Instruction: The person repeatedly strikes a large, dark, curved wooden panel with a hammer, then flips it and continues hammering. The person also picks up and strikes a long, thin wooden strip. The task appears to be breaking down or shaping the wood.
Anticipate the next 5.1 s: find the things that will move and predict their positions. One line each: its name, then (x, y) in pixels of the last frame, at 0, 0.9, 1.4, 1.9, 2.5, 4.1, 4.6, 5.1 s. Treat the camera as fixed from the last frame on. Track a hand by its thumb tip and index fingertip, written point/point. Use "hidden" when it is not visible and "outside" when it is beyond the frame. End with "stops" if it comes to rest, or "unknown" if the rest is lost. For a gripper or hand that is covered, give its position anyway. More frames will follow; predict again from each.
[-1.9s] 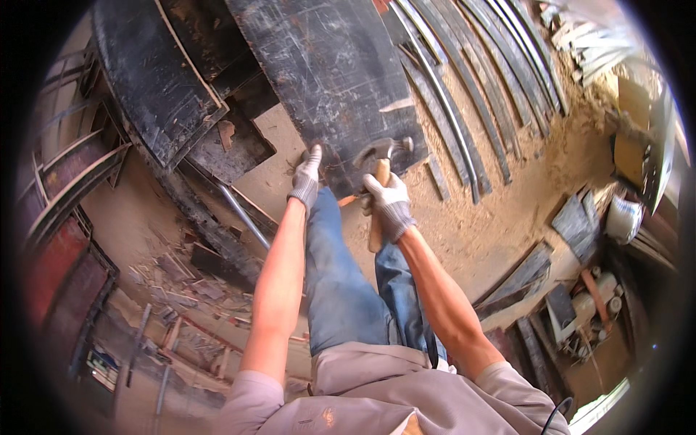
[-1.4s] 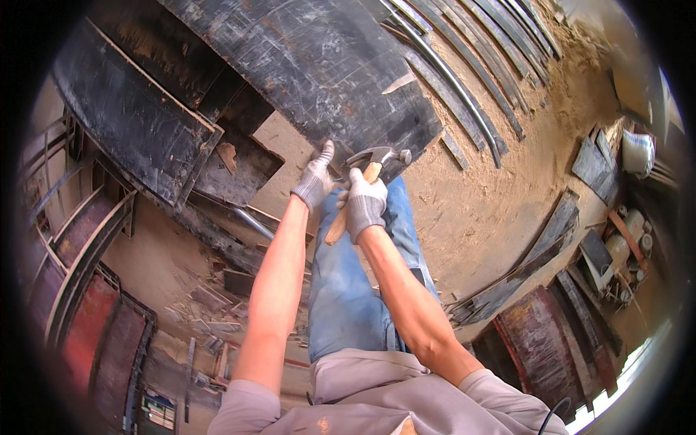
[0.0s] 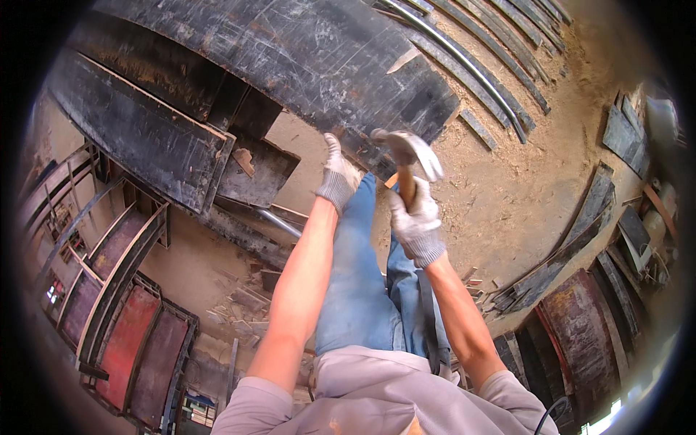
claw hammer with wooden handle: (407, 176) (400, 185) (406, 196) (381, 188) (437, 168) (441, 158) (534, 227) (558, 253)
scratched dark grey wooden panel: (299, 54) (303, 60) (304, 59) (303, 50) (231, 7) (243, 5) (311, 75) (317, 30)
left hand: (325, 132)/(355, 135) (325, 134)/(353, 144) (323, 136)/(352, 134) (313, 135)/(352, 136) (346, 132)/(357, 131) (260, 55)/(259, 64) (341, 152)/(353, 159) (440, 85)/(388, 80)
right hand: (392, 186)/(407, 171) (390, 187)/(392, 192) (388, 193)/(389, 204) (369, 201)/(380, 185) (425, 158)/(425, 159) (427, 163)/(433, 162) (524, 215)/(527, 212) (543, 243)/(533, 247)

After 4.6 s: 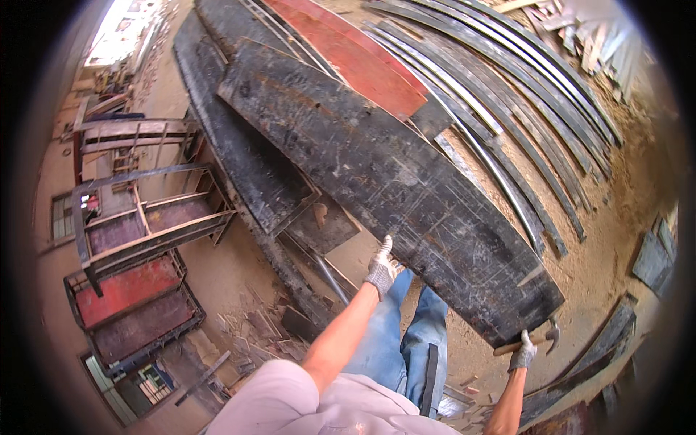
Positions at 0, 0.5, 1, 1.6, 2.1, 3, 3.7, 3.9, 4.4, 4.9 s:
claw hammer with wooden handle: (531, 341) (543, 366) (552, 300) (568, 335) (557, 423) outside (503, 434) (458, 433) (368, 378) (463, 281)
scratched dark grey wooden panel: (386, 179) (400, 165) (404, 170) (415, 177) (467, 282) (594, 408) hidden hidden hidden hidden
left hand: (391, 236)/(399, 244) (454, 211)/(429, 199) (393, 224)/(366, 221) (392, 218)/(395, 223) (415, 298)/(436, 299) outside/(532, 433) (504, 428)/(524, 412) (434, 410)/(449, 401) (326, 339)/(327, 341) (341, 248)/(340, 239)
right hand: (524, 329)/(529, 328) (531, 355)/(522, 357) (541, 297)/(541, 301) (563, 328)/(561, 333) (559, 415)/(562, 412) outside outside/(508, 429) outside (433, 406)/(442, 390) (443, 290)/(450, 283)

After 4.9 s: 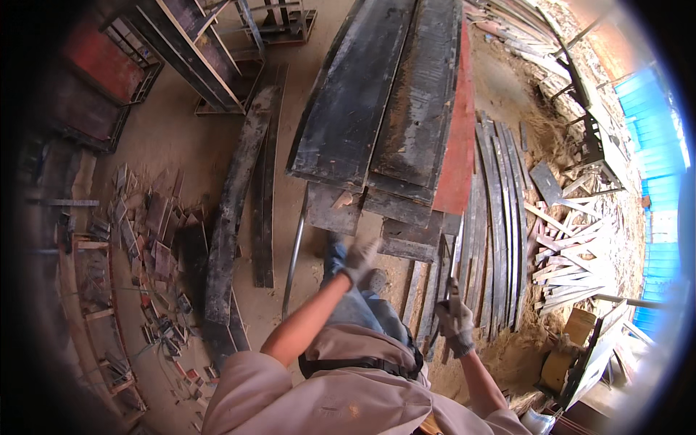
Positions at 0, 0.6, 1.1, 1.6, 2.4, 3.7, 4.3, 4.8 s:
claw hammer with wooden handle: (451, 310) (433, 308) (426, 272) (441, 288) (436, 363) (435, 349) (441, 325) (450, 279)
smooth black curved wooden panel: (348, 87) (350, 100) (366, 66) (417, 125) (447, 190) (418, 198) (456, 217) (418, 217)
left hand: (375, 242)/(371, 235) (312, 163)/(291, 165) (318, 159)/(308, 172) (354, 239)/(351, 251) (385, 310)/(375, 321) (368, 210)/(360, 217) (375, 310)/(366, 307) (432, 179)/(446, 165)
right hand: (439, 309)/(439, 308) (423, 296)/(424, 304) (422, 256)/(421, 257) (450, 266)/(445, 269) (441, 343)/(438, 346) (438, 340)/(433, 339) (443, 319)/(436, 318) (463, 277)/(452, 273)

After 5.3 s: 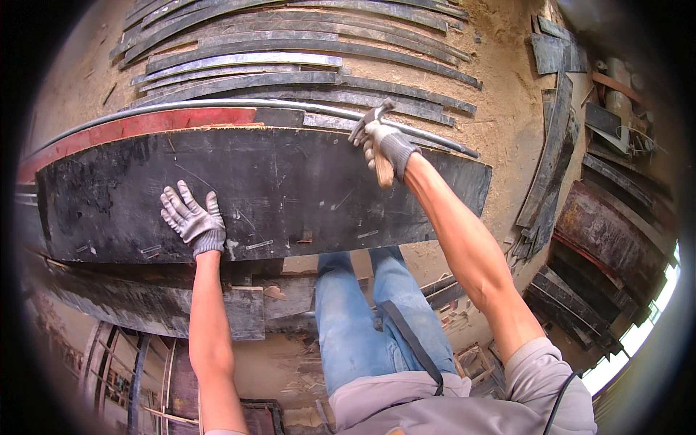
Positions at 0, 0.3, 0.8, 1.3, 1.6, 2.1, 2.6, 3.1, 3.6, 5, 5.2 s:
claw hammer with wooden handle: (377, 139) (344, 165) (377, 167) (381, 191) (377, 171) (415, 142) (415, 141) (415, 143) (372, 180) (382, 165) (377, 208)
smooth black curved wooden panel: (266, 194) (259, 194) (267, 194) (271, 194) (273, 195) (275, 195) (276, 196) (277, 196) hidden (262, 196) (241, 201)
right hand: (367, 127)/(365, 137) (335, 149)/(340, 161) (376, 151)/(367, 163) (386, 204)/(388, 191) (373, 186)/(384, 179) (422, 126)/(397, 147) (418, 124)/(398, 149) (416, 124)/(398, 149) (369, 175)/(366, 188) (374, 177)/(383, 177) (366, 224)/(367, 221)

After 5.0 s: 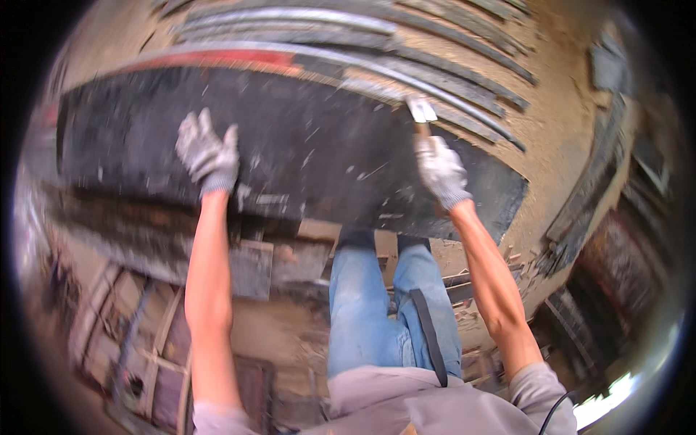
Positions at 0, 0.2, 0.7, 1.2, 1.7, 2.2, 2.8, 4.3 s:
claw hammer with wooden handle: (424, 133) (411, 176) (323, 198) (376, 203) (383, 205) (374, 210) (413, 230) (493, 208)
smooth black curved wooden panel: (288, 147) (263, 147) (293, 139) (244, 138) (295, 139) (287, 136) (284, 138) (245, 162)
left hand: (233, 129)/(203, 111) (236, 135)/(202, 125) (306, 203)/(336, 187) (310, 201)/(344, 186) (312, 201)/(341, 195) (318, 198)/(349, 196) (324, 206)/(342, 195) (295, 223)/(308, 221)
right hand: (413, 143)/(422, 147) (396, 192)/(397, 189) (339, 218)/(347, 207) (379, 208)/(385, 204) (374, 223)/(380, 217) (382, 234)/(394, 221) (398, 248)/(403, 234) (500, 205)/(484, 211)

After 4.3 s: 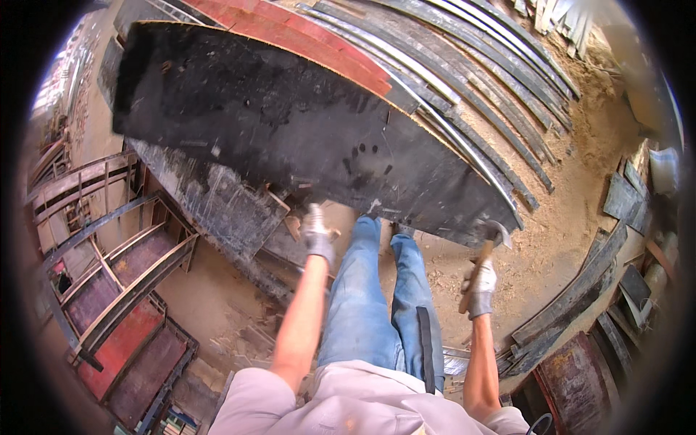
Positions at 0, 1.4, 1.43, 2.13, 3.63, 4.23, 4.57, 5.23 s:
claw hammer with wooden handle: (482, 258) (379, 206) (382, 206) (399, 202) (409, 228) (422, 243) (424, 234) (406, 231)
smooth black curved wooden panel: (304, 136) (306, 103) (306, 101) (322, 129) (338, 132) (323, 123) (317, 120) (339, 140)
left hand: (316, 205)/(324, 212) (320, 165)/(334, 170) (324, 166)/(336, 173) (331, 177)/(341, 201) (344, 181)/(347, 200) (364, 217)/(361, 208) (372, 216)/(372, 207) (222, 189)/(257, 172)
right hand: (489, 255)/(473, 260) (384, 220)/(393, 214) (388, 219)/(398, 214) (397, 225)/(401, 206) (404, 235)/(403, 243) (419, 230)/(413, 228) (417, 217)/(414, 217) (397, 221)/(396, 226)

